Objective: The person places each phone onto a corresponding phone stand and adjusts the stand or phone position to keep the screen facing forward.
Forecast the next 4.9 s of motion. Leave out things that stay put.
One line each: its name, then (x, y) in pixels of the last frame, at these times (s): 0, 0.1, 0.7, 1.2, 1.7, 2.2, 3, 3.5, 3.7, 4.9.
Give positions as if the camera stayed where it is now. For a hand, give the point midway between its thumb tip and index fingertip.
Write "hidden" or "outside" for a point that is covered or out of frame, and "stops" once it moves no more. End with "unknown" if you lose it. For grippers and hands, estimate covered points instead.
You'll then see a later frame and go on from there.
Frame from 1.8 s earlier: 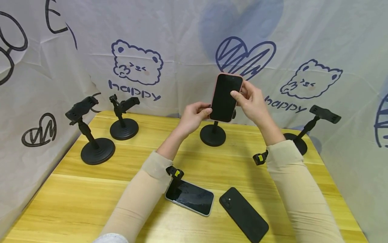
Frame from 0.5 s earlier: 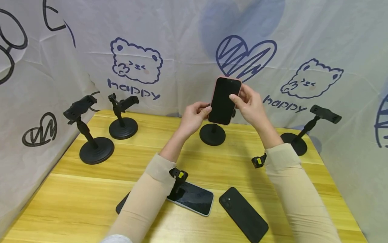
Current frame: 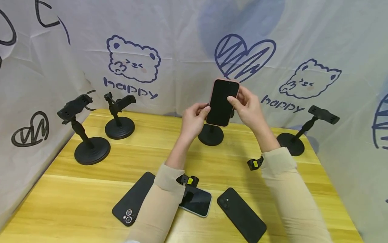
black phone stand: (305, 128) (305, 128) (305, 128) (305, 128) (305, 128) (306, 126) (293, 129) (268, 131) (260, 132) (250, 136)
right hand: (225, 94) (225, 94) (229, 94) (260, 107) (295, 129) (303, 123) (289, 124) (262, 127) (254, 129) (279, 121)

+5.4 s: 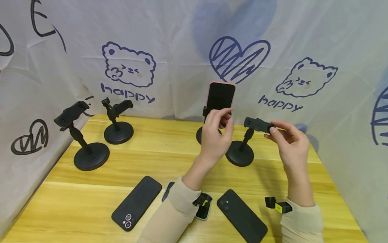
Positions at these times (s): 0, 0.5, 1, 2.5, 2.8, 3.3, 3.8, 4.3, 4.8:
phone in pale blue case: (202, 209) (202, 209) (202, 209) (191, 202) (192, 202) (195, 194) (203, 161) (216, 134) (216, 137)
black phone stand: (247, 136) (248, 137) (249, 137) (250, 140) (251, 140) (252, 141) (252, 143) (250, 141) (256, 136)
left hand: (230, 115) (246, 120) (245, 121) (190, 199) (190, 198) (193, 190) (205, 159) (215, 135) (214, 137)

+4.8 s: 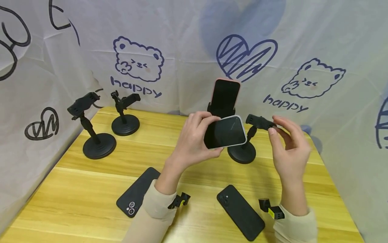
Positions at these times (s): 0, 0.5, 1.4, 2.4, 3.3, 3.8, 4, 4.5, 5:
phone in pale blue case: (219, 133) (226, 139) (233, 131) (230, 127) (225, 132) (227, 127) (230, 126) (230, 125) (236, 131)
left hand: (218, 133) (224, 138) (217, 124) (218, 127) (213, 129) (218, 131) (219, 131) stops
right hand: (267, 124) (239, 132) (247, 130) (243, 130) (232, 137) stops

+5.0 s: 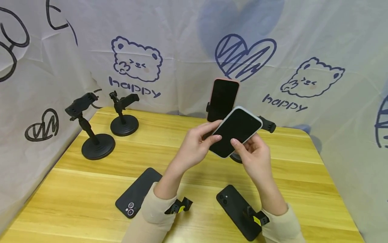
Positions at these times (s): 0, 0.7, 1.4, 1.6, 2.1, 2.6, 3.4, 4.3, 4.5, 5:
phone in pale blue case: (235, 132) (274, 108) (287, 100) (282, 102) (280, 103) (282, 103) (280, 103) (273, 107) stops
black phone stand: (267, 126) (267, 126) (251, 131) (251, 132) (251, 132) (251, 132) (249, 132) stops
left hand: (220, 130) (232, 118) (245, 118) (245, 119) (245, 120) (245, 120) (242, 120) stops
right hand: (231, 135) (266, 115) (280, 106) (277, 106) (273, 106) (273, 110) (271, 112) (267, 109) (266, 109) (280, 99)

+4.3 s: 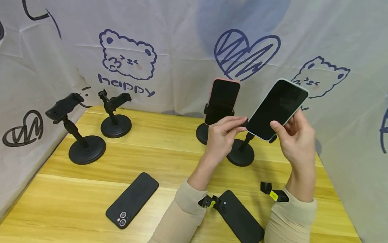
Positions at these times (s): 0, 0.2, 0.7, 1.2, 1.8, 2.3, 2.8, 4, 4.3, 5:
phone in pale blue case: (277, 109) (276, 110) (275, 108) (272, 108) (272, 109) (269, 111) (269, 111) (268, 114) (266, 115) (263, 120)
black phone stand: (249, 138) (248, 138) (249, 137) (249, 139) (249, 139) (248, 140) (247, 141) (246, 143) (245, 144) (243, 148)
right hand: (270, 112) (269, 112) (284, 102) (280, 94) (279, 95) (276, 96) (276, 97) (274, 100) (273, 102) (270, 107)

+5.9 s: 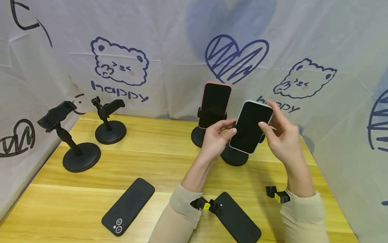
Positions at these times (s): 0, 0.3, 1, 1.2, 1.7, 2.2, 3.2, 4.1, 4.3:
left hand: (233, 126) (233, 125) (233, 126) (234, 126) (225, 125) (179, 119) (99, 115) (104, 112) (108, 113)
right hand: (257, 113) (261, 113) (258, 133) stops

